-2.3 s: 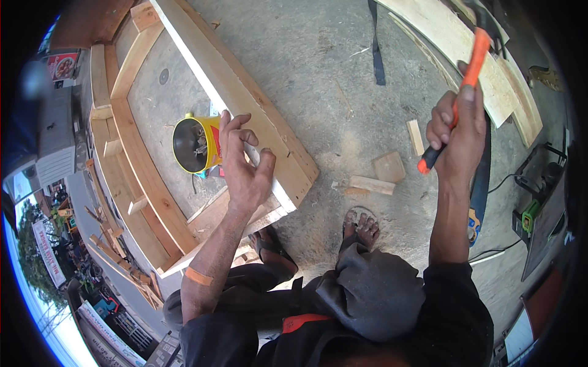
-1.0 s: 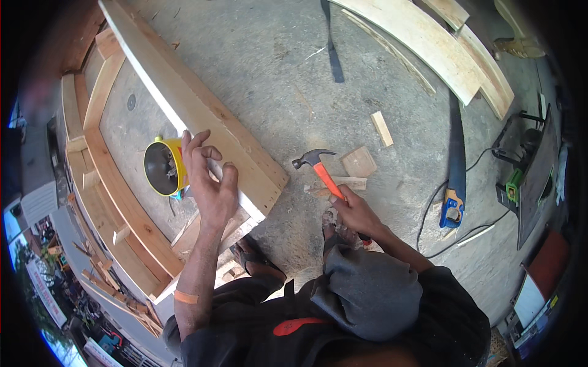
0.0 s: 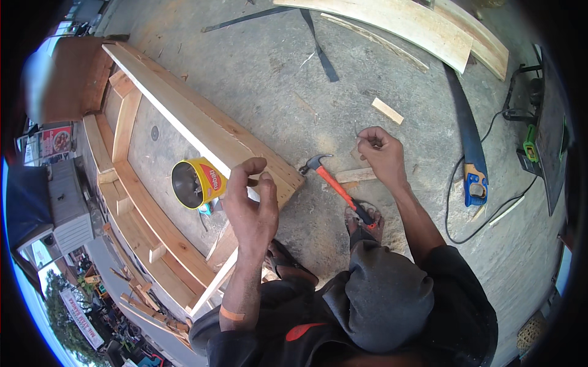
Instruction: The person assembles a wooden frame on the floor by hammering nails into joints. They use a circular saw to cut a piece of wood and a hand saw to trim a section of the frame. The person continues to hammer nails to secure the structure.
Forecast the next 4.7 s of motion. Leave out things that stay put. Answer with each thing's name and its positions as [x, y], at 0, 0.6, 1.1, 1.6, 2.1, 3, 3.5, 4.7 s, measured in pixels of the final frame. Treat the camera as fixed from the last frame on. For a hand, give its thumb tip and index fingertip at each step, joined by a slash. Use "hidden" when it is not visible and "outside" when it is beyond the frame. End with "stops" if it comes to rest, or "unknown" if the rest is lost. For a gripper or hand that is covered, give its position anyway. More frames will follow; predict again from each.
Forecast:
claw hammer with orange handle: [338, 188] [338, 188] [339, 182] [281, 190] [261, 175] [388, 127] [357, 134] [314, 151]
small metal nail: [362, 138] [255, 196] [255, 187] [257, 187] [256, 183] hidden hidden hidden
left hand: [265, 175]/[261, 162] [264, 206]/[266, 208] [254, 201]/[254, 205] [259, 199]/[256, 204] [259, 198]/[256, 204] [240, 220]/[253, 204] [240, 217]/[241, 208] [256, 165]/[251, 161]
right hand: [360, 143]/[361, 141] [312, 203]/[315, 192] [363, 208]/[364, 192] [341, 197]/[322, 168] [333, 200]/[300, 176] [393, 171]/[394, 155] [366, 175]/[365, 160] [346, 183]/[341, 170]

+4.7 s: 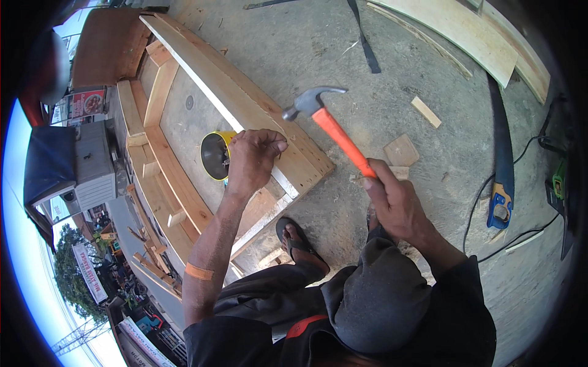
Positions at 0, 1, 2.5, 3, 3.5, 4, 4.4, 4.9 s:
claw hammer with orange handle: [342, 142] [447, 91] [342, 155] [388, 127] [338, 184] [382, 179] [383, 192] [351, 196]
left hand: [285, 147]/[280, 143] [231, 145]/[258, 132] [229, 142]/[246, 122] [228, 141]/[247, 119] [238, 139]/[254, 122] [275, 121]/[236, 112] [261, 92]/[256, 89] [257, 95]/[252, 92]
right hand: [371, 179]/[369, 165] [435, 148]/[425, 134] [421, 157]/[407, 166] [403, 167]/[398, 179] [374, 185]/[375, 193] [400, 194]/[411, 199] [405, 199]/[412, 203] [393, 203]/[396, 213]

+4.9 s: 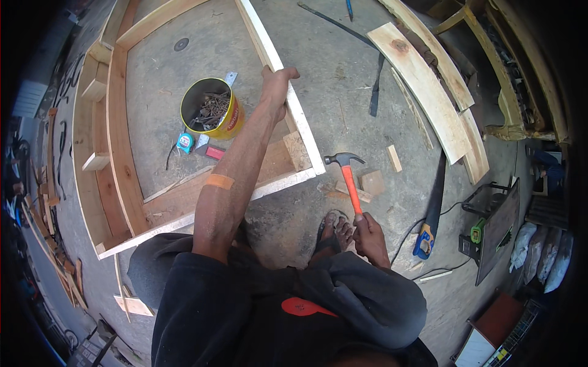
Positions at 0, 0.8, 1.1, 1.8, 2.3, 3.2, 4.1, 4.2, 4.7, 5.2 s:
claw hammer with orange handle: [352, 191] [331, 214] stops
left hand: [298, 73]/[278, 67] [134, 195]/[134, 189] [151, 207]/[160, 223] [147, 204]/[157, 222] [97, 236]/[95, 247] [100, 244]/[101, 248] stops
right hand: [360, 212]/[357, 223] [362, 176]/[366, 162] [275, 191]/[270, 168] [272, 194]/[278, 180] [278, 193]/[273, 178] [279, 202]/[277, 179] [276, 201]/[271, 178] [271, 200]/[263, 171] [275, 140]/[277, 124] [279, 138]/[276, 127]

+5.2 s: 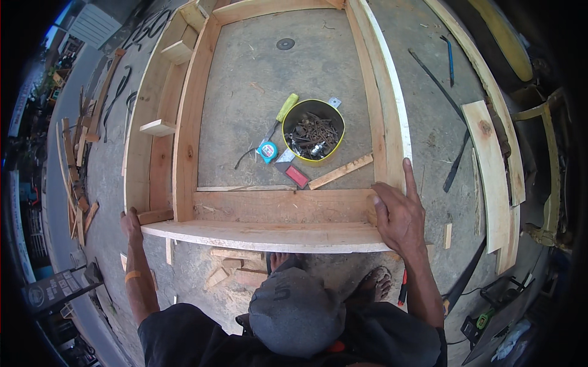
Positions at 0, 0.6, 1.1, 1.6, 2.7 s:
claw hammer with orange handle: [404, 278] hidden hidden hidden [395, 254]
left hand: [131, 207]/[133, 212] [134, 210]/[131, 209] [134, 208]/[131, 210] [133, 207]/[133, 210] [276, 148]/[280, 156]
right hand: [380, 200]/[379, 187] [378, 202]/[379, 188] [377, 202]/[379, 189] [376, 201]/[377, 190] [387, 271]/[396, 263]

